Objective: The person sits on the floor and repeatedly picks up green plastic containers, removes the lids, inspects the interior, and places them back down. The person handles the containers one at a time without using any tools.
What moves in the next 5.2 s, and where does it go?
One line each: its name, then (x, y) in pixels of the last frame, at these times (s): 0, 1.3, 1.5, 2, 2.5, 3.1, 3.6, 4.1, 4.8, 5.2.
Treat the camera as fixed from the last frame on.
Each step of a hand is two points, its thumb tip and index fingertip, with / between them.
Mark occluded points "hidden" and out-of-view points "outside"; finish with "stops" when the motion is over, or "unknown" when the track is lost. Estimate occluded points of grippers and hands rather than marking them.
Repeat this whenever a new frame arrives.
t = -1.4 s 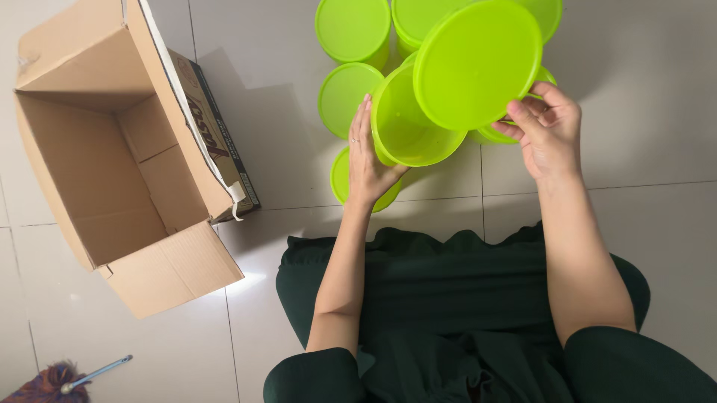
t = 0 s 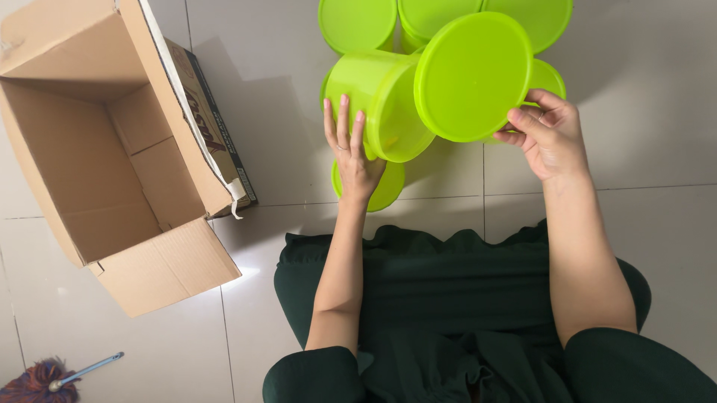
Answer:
green plastic container: (376, 103) (371, 95) (371, 95) (394, 104) (454, 134) (484, 143) (479, 138) (460, 125) (451, 132) (467, 129)
round green lid: (474, 77) (493, 69) (493, 69) (549, 46) (628, 57) (608, 60) (612, 75) stops
left hand: (393, 140)/(362, 112) (396, 143)/(323, 101) (396, 143)/(322, 101) (408, 148)/(340, 100) (452, 174)/(411, 113) (472, 185)/(447, 113) (468, 183)/(435, 112) (455, 187)/(416, 107) (433, 165)/(408, 114) (426, 153)/(413, 115)
right hand: (515, 109)/(511, 92) (545, 108)/(534, 111) (544, 106)/(534, 111) (567, 85)/(581, 71) (591, 97)/(591, 96) (552, 106)/(552, 107) (580, 111)/(583, 114) (546, 128)/(535, 88) (484, 161)/(494, 110) (521, 144)/(490, 121)

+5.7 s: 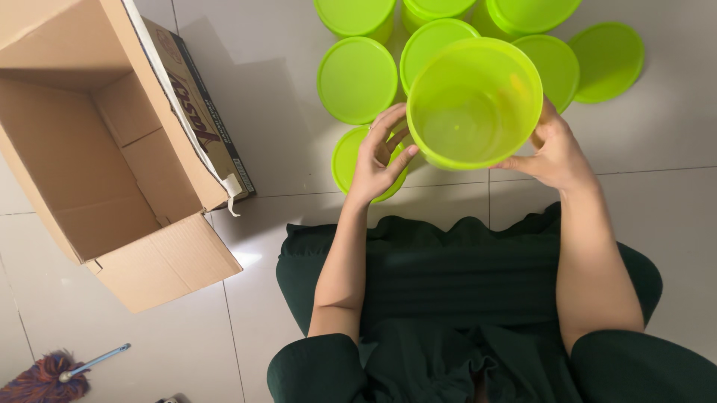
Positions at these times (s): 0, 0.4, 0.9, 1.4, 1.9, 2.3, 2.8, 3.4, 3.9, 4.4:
green plastic container: (472, 106) (471, 118) (470, 115) (468, 109) (462, 118) (462, 121) (473, 110) (467, 109) (460, 107) (477, 104)
left hand: (417, 149)/(409, 108) (408, 143)/(413, 103) (411, 149)/(417, 105) (412, 149)/(408, 101) (418, 142)/(409, 106) (420, 141)/(410, 113) (427, 147)/(417, 118) (444, 157)/(439, 122) (412, 133)/(412, 100) (413, 133)/(417, 103)
right hand: (490, 169)/(508, 86) (478, 150)/(519, 84) (472, 146)/(520, 88) (473, 163)/(517, 87) (492, 155)/(507, 90) (502, 141)/(507, 92) (538, 99)/(498, 84) (516, 97)/(480, 85) (523, 98)/(473, 97) (527, 127)/(506, 81)

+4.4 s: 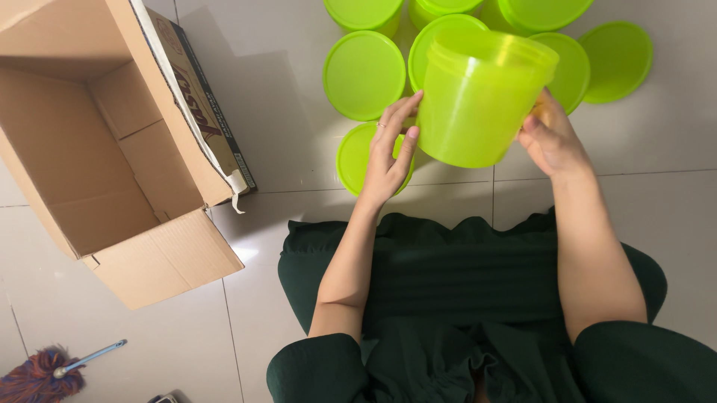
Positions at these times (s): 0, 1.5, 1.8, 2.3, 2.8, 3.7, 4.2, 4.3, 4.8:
green plastic container: (482, 98) (602, 97) (602, 127) (578, 137) (580, 130) (607, 143) stops
green plastic container: (361, 158) (361, 158) (361, 158) (361, 158) (361, 158) (361, 158) (361, 158) (375, 159) (389, 159)
round green lid: (361, 160) (361, 160) (361, 160) (361, 160) (361, 160) (361, 160) (361, 160) (374, 159) (388, 159)
left hand: (416, 128)/(420, 98) (529, 135)/(522, 93) (553, 145)/(545, 119) (541, 143)/(535, 120) (536, 145)/(531, 116) (331, 154)/(331, 135) (352, 177)/(337, 138) (356, 179)/(339, 138) (368, 191)/(354, 142)
right hand: (530, 122)/(509, 77) (668, 94)/(663, 77) (650, 131)/(655, 115) (628, 144)/(618, 137) (631, 141)/(620, 129) (464, 144)/(460, 120) (411, 193)/(411, 145) (409, 195)/(411, 145) (413, 196)/(421, 135)

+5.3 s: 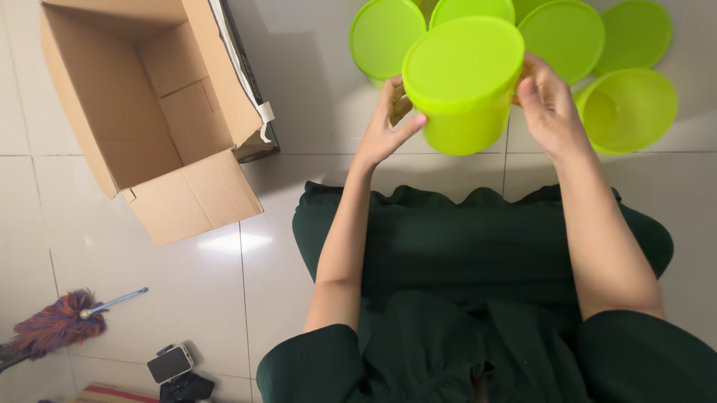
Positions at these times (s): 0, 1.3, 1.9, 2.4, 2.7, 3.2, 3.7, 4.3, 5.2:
green plastic container: (464, 103) (476, 94) (478, 89) (474, 87) (474, 83) (477, 84) (485, 80) (520, 75) (523, 83)
round green lid: (463, 60) (482, 38) (483, 36) (490, 39) (482, 63) (478, 75) (512, 57) (529, 19) (527, 30)
left hand: (424, 116)/(412, 76) (435, 111)/(426, 73) (436, 114)/(427, 74) (430, 110)/(426, 74) (425, 110)/(422, 70) (426, 111)/(422, 72) (442, 120)/(438, 80) (481, 155)/(497, 121) (490, 166)/(508, 134)
right hand: (525, 83)/(508, 51) (519, 102)/(506, 72) (529, 93)/(510, 66) (508, 111)/(514, 69) (497, 123)/(510, 67) (497, 124)/(514, 62) (530, 126)/(524, 81) (583, 70)/(536, 52) (541, 78)/(506, 71)

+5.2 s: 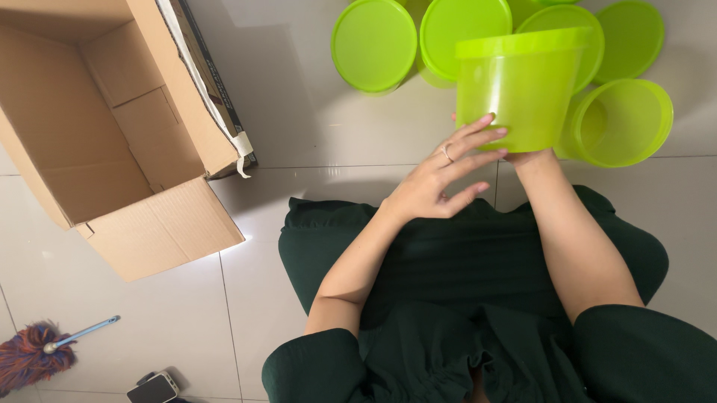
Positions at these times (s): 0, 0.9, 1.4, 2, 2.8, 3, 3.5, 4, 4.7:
green plastic container: (515, 95) (478, 76) (478, 72) (470, 96) (475, 69) (472, 73) (467, 86) (460, 87) (431, 103)
round green lid: (522, 43) (486, 21) (471, 9) (459, 38) (479, 12) (481, 16) (480, 34) (478, 72) (477, 98)
left hand: (484, 185)/(503, 155) (433, 130)/(420, 96) (428, 133)/(416, 96) (424, 127)/(411, 101) (420, 126)/(417, 92) (420, 123)/(413, 87) (427, 128)/(405, 78) (427, 134)/(402, 72) (401, 148)/(386, 93)
right hand: (531, 83)/(494, 74) (526, 100)/(519, 53) (550, 101)/(537, 46) (536, 101)/(515, 75) (541, 108)/(537, 56) (511, 117)/(538, 56) (483, 127)/(519, 53) (551, 108)/(529, 74) (517, 145)/(501, 74)

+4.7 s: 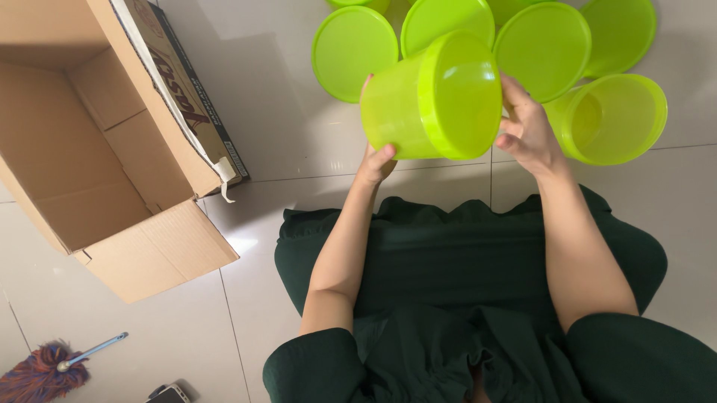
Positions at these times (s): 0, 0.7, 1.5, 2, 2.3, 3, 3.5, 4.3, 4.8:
green plastic container: (417, 103) (442, 112) (442, 124) (440, 121) (441, 114) (449, 125) (434, 108) (440, 119) (436, 133)
round green lid: (463, 95) (493, 105) (488, 115) (480, 96) (478, 85) (487, 96) (468, 75) (474, 88) (482, 90)
left hand: (389, 151)/(374, 94) (437, 163)/(395, 78) (433, 173)/(409, 94) (415, 155)/(403, 96) (422, 150)/(399, 92) (405, 146)/(414, 105) (415, 145)/(389, 88) (394, 138)/(407, 102) (376, 123)/(405, 107)
right hand: (503, 144)/(487, 69) (490, 140)/(504, 55) (486, 162)/(491, 63) (518, 145)/(522, 45) (500, 144)/(507, 55) (515, 149)/(530, 47) (505, 135)/(513, 51) (497, 138)/(505, 70) (518, 139)/(505, 77)

